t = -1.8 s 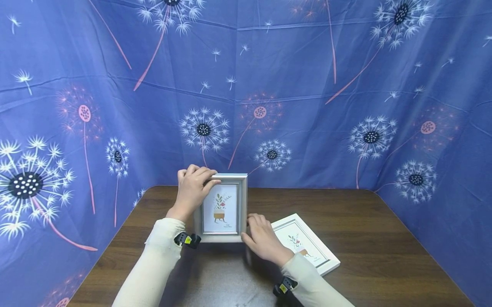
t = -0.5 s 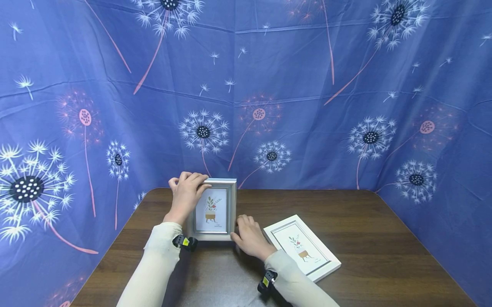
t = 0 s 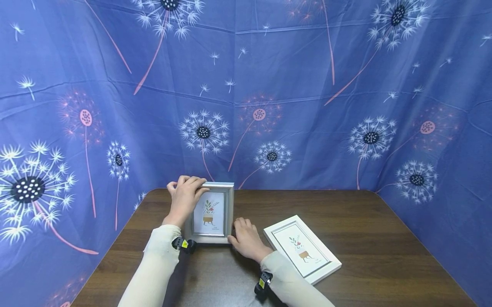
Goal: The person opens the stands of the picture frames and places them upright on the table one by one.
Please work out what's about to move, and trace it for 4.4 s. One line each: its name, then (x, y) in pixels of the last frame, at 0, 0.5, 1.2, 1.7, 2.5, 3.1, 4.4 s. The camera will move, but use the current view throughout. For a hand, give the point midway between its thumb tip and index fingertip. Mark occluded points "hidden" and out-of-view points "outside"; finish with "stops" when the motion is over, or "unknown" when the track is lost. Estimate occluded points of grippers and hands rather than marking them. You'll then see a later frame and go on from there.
left hand: (211, 186) (209, 188) (209, 187) (209, 187) (211, 186) (221, 188) (242, 198)
right hand: (235, 233) (235, 234) (234, 235) (234, 234) (237, 233) (247, 233) (267, 233)

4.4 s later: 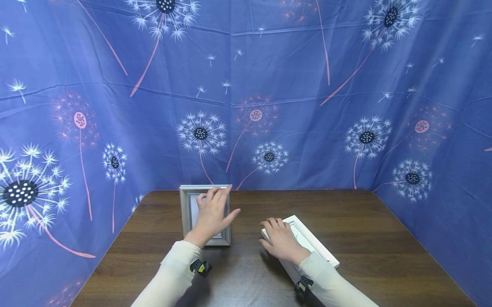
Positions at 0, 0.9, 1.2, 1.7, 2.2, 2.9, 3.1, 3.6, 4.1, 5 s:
left hand: (240, 199) (256, 211) (262, 215) (268, 221) (272, 225) (275, 228) (277, 228) (280, 229) stops
right hand: (265, 234) (276, 235) (279, 235) (285, 234) (293, 234) (302, 231) (304, 231) (309, 230) (314, 229) (323, 227)

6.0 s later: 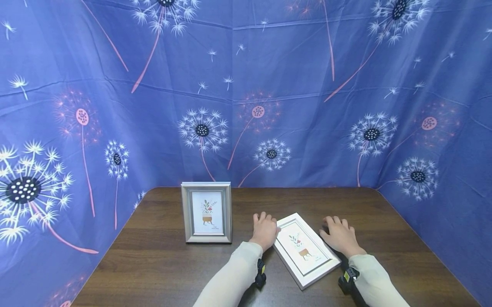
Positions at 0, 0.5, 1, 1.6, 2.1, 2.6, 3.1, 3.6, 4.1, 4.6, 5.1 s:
white picture frame: (301, 248) (302, 248) (303, 248) (301, 246) (297, 242) (294, 239) (293, 232) (292, 226) (292, 221) (291, 219) (288, 217)
left hand: (282, 230) (282, 227) (285, 221) (285, 216) (286, 211) (288, 207) (290, 205) (294, 205) (294, 205) (293, 203) (292, 199)
right hand: (330, 228) (333, 226) (336, 226) (339, 224) (338, 222) (338, 219) (338, 216) (340, 214) stops

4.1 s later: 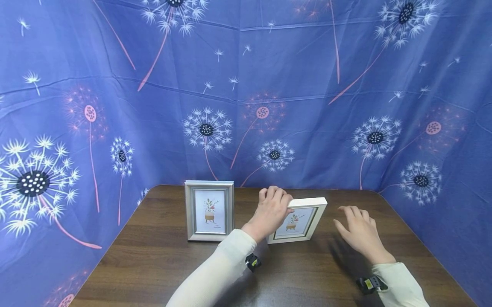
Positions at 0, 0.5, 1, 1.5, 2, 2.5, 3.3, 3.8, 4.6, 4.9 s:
white picture frame: (294, 222) (293, 220) (291, 218) (289, 217) (291, 219) (292, 225) (290, 229) (290, 232) (295, 235) (296, 237)
left hand: (297, 206) (296, 204) (295, 200) (294, 200) (292, 206) (289, 211) (286, 212) (280, 214) (279, 219) (279, 221)
right hand: (344, 216) (345, 216) (345, 216) (344, 218) (343, 218) (340, 218) (338, 221) (335, 220) (326, 221) (323, 221)

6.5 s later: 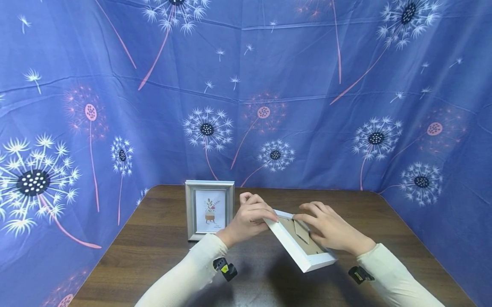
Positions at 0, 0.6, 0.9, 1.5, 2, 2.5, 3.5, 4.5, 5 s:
right hand: (308, 227) (308, 229) (310, 227) (314, 226) (316, 224) (318, 221) (318, 219) (321, 218) (328, 215)

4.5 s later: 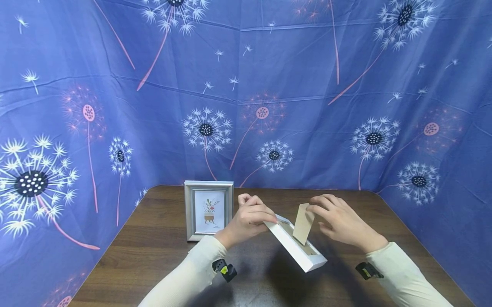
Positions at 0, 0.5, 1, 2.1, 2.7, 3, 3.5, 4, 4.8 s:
white picture frame: (295, 242) (292, 240) (289, 241) (284, 235) (280, 231) (280, 227) (279, 225) stops
left hand: (281, 224) (279, 220) (279, 221) (283, 218) (282, 212) (281, 207) (281, 203) stops
right hand: (320, 218) (327, 215) (333, 215) (337, 221) (334, 225) (331, 229) (327, 234) (314, 241) (306, 244)

